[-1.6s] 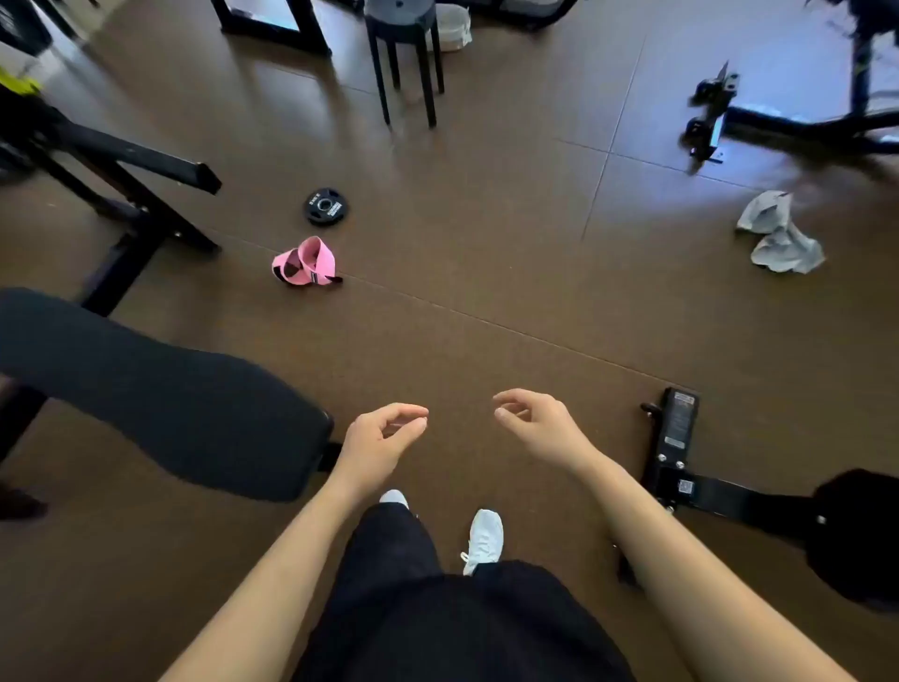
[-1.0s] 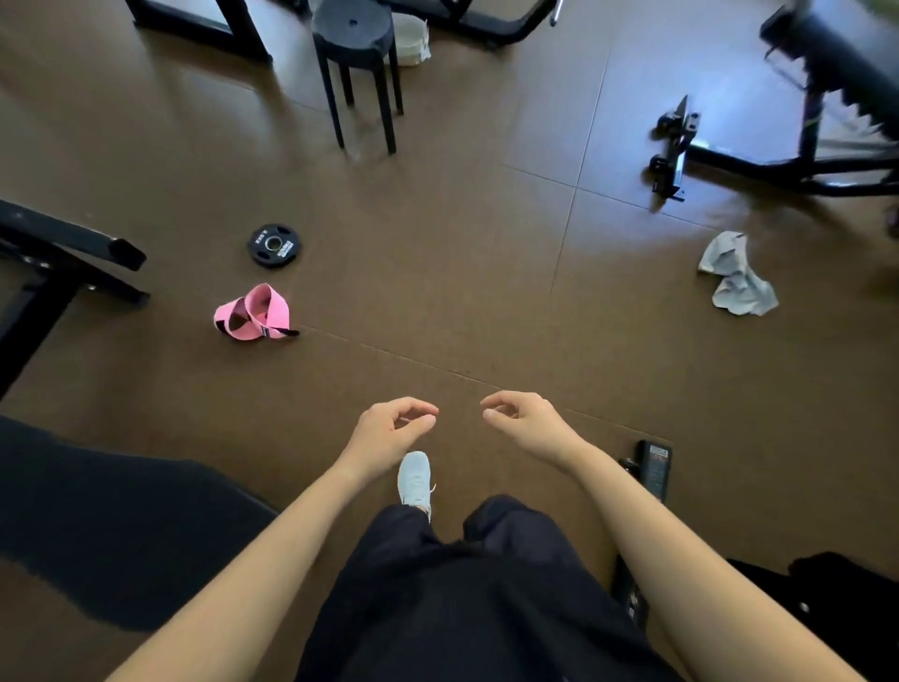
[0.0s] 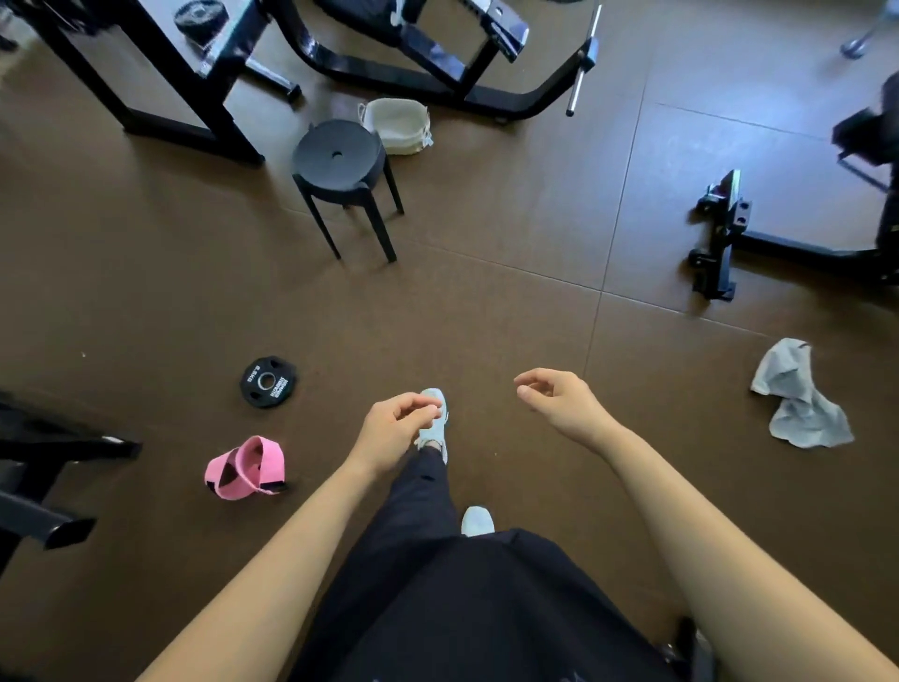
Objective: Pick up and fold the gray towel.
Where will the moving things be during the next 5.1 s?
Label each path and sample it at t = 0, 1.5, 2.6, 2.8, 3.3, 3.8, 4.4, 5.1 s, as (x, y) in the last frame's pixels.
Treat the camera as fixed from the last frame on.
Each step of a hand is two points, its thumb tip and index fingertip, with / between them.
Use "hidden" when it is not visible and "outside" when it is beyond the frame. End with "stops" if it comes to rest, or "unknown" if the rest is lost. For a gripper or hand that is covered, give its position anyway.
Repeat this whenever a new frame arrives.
left hand: (431, 413)/(441, 412) outside outside outside outside outside outside outside
right hand: (521, 390)/(514, 389) outside outside outside outside outside outside outside

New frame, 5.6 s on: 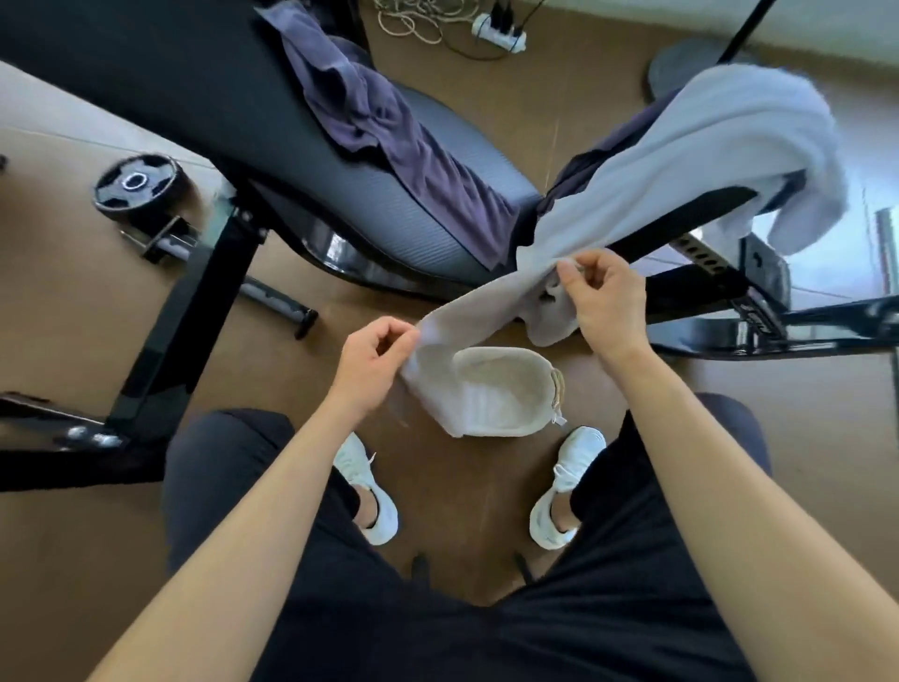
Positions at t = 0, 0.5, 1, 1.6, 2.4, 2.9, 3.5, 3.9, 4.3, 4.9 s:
gray towel: (475, 321) (495, 533) (558, 505) (516, 444) (519, 495) (488, 518) (513, 491) (505, 503) (548, 469) (505, 408)
left hand: (413, 336)/(417, 343) (516, 449)/(516, 451) (474, 481)/(474, 488) (452, 386)/(453, 403) (503, 458)/(503, 448) (497, 461)/(502, 453) (491, 468)/(493, 434) (500, 470)/(507, 463) (470, 468)/(478, 467) (416, 385)/(419, 377)
right hand: (562, 263)/(564, 266) (517, 462)/(508, 455) (686, 418)/(684, 424) (613, 396)/(627, 362) (518, 457)/(521, 448) (506, 466)/(507, 457) (533, 464)/(534, 462) (546, 463)/(545, 460) (626, 409)/(629, 407) (633, 357)/(637, 358)

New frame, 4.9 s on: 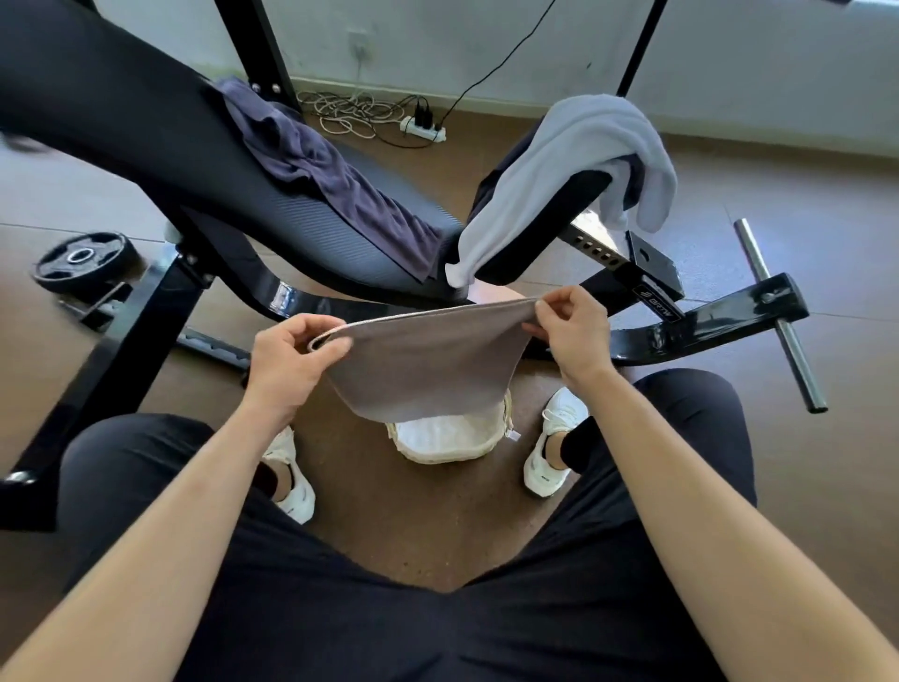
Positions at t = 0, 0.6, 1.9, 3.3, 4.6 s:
gray towel: (433, 360) (420, 399) (421, 417) (410, 438) (493, 363)
left hand: (347, 346)/(347, 330) (334, 351)/(332, 357) (404, 389)/(418, 374) (395, 373)/(399, 367) (383, 397)/(384, 397)
right hand: (538, 306)/(540, 303) (523, 341)/(525, 346) (433, 384)/(433, 375) (414, 388)/(399, 369) (589, 317)/(575, 290)

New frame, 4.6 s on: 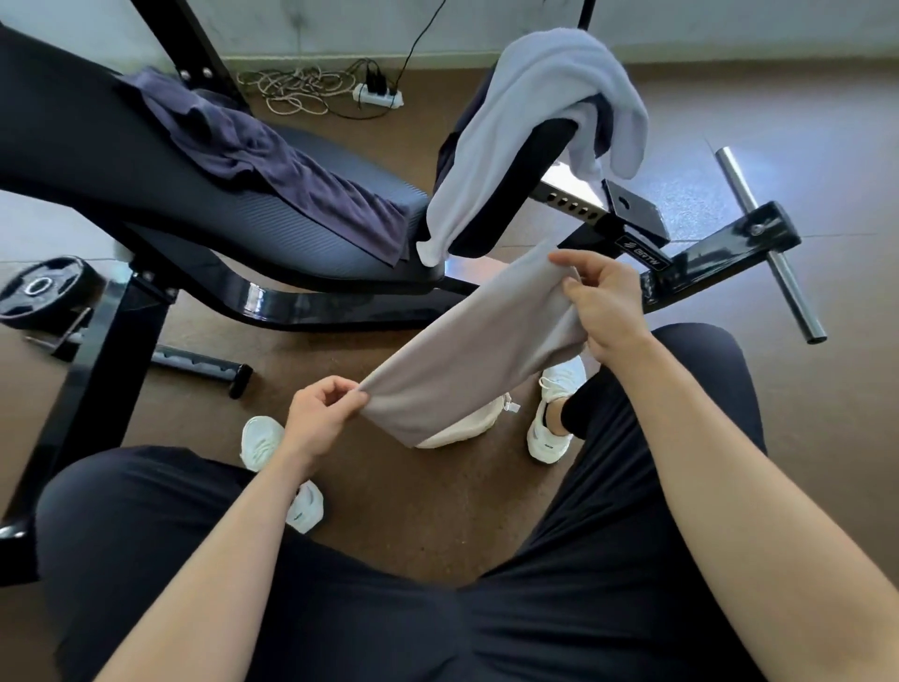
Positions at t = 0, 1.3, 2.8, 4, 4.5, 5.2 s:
gray towel: (475, 346) (390, 390) (398, 372) (390, 410) (406, 391) (405, 390)
left hand: (365, 398)/(366, 397) (384, 376)/(379, 365) (363, 357)/(366, 347) (388, 384)/(364, 350) (397, 413)/(401, 352) (384, 370)/(399, 353)
right hand: (569, 283)/(551, 257) (421, 377)/(405, 358) (461, 352)/(454, 332) (438, 394)/(413, 366) (433, 367)/(422, 345) (449, 343)/(447, 341)

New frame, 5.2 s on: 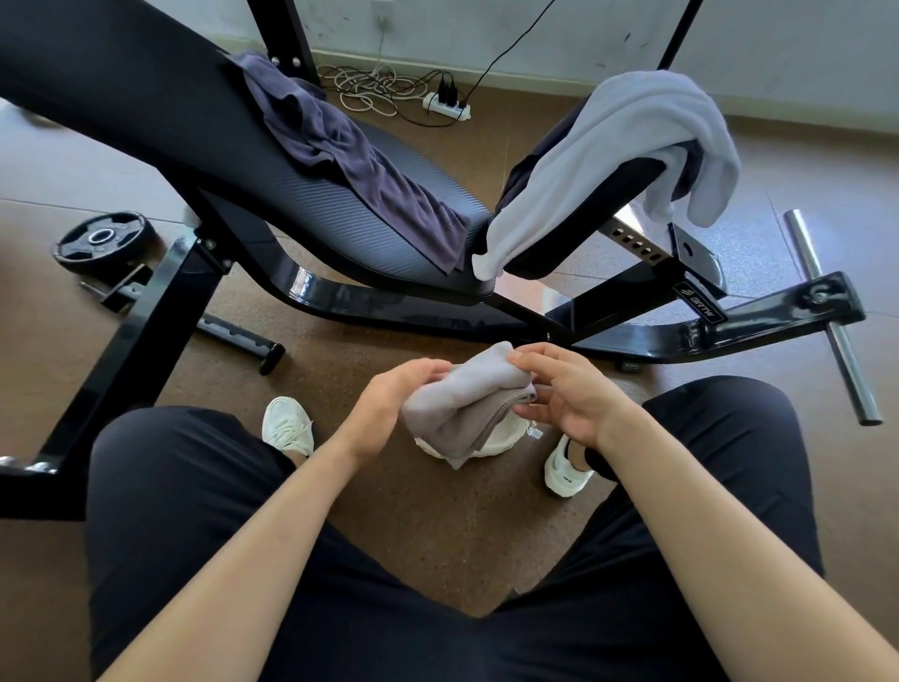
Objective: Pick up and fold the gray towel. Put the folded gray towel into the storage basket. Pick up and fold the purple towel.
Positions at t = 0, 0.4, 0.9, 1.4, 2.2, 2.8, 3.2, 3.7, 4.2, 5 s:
gray towel: (468, 402) (461, 419) (461, 402) (448, 376) (446, 398) (432, 410) (431, 410) (440, 417) stops
purple towel: (353, 157) (353, 157) (353, 157) (353, 157) (353, 157) (353, 157) (353, 157) (353, 157) (353, 157) (357, 131)
left hand: (445, 378)/(455, 362) (473, 417)/(473, 403) (466, 423)/(454, 371) (462, 384)/(436, 364) (412, 404)/(399, 395) (408, 401)/(405, 393) (408, 402)/(405, 394) (409, 385)/(409, 375) (405, 280)/(410, 265) (399, 272)/(394, 231)
right hand: (507, 361)/(504, 359) (491, 380)/(484, 365) (499, 362)/(506, 333) (456, 384)/(458, 353) (458, 401)/(447, 375) (427, 420)/(436, 388) (432, 425)/(435, 389) (459, 393)/(460, 384) (442, 278)/(448, 280) (448, 273)/(446, 267)

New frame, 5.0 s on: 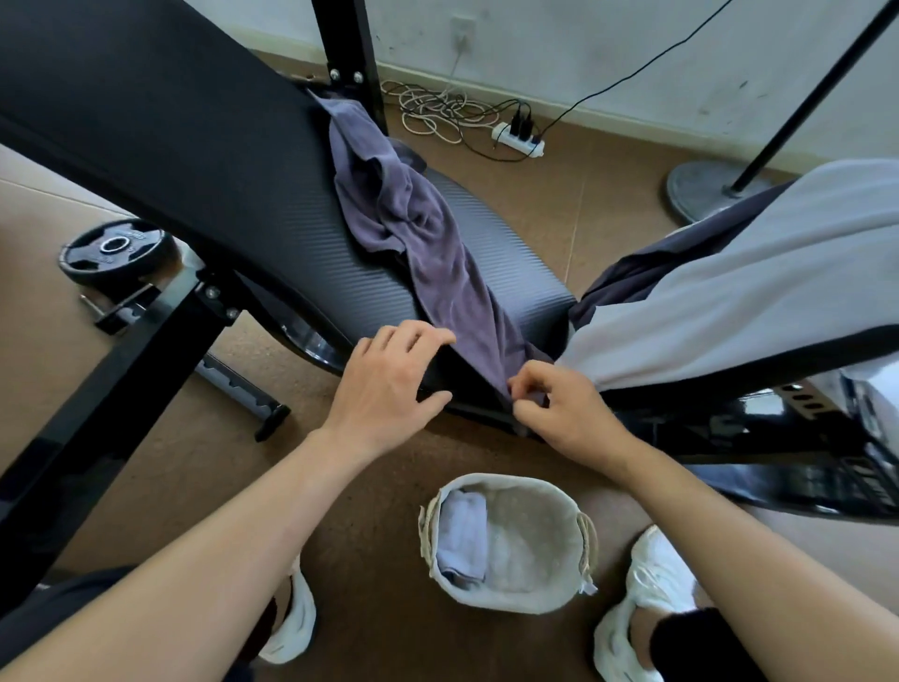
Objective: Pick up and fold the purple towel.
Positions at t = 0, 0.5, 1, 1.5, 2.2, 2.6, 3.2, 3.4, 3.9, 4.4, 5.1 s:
purple towel: (424, 242) (523, 365) (527, 436) (568, 598) outside outside outside outside outside outside outside
left hand: (448, 398)/(448, 338) (466, 387)/(451, 384) (502, 426)/(495, 429) (445, 553)/(443, 582) outside outside outside outside/(424, 672) outside outside outside
right hand: (519, 410)/(518, 406) (619, 326)/(611, 317) (528, 407)/(531, 410) (829, 395)/(837, 410) outside outside (644, 679)/(640, 678) (628, 677)/(621, 651) outside outside outside

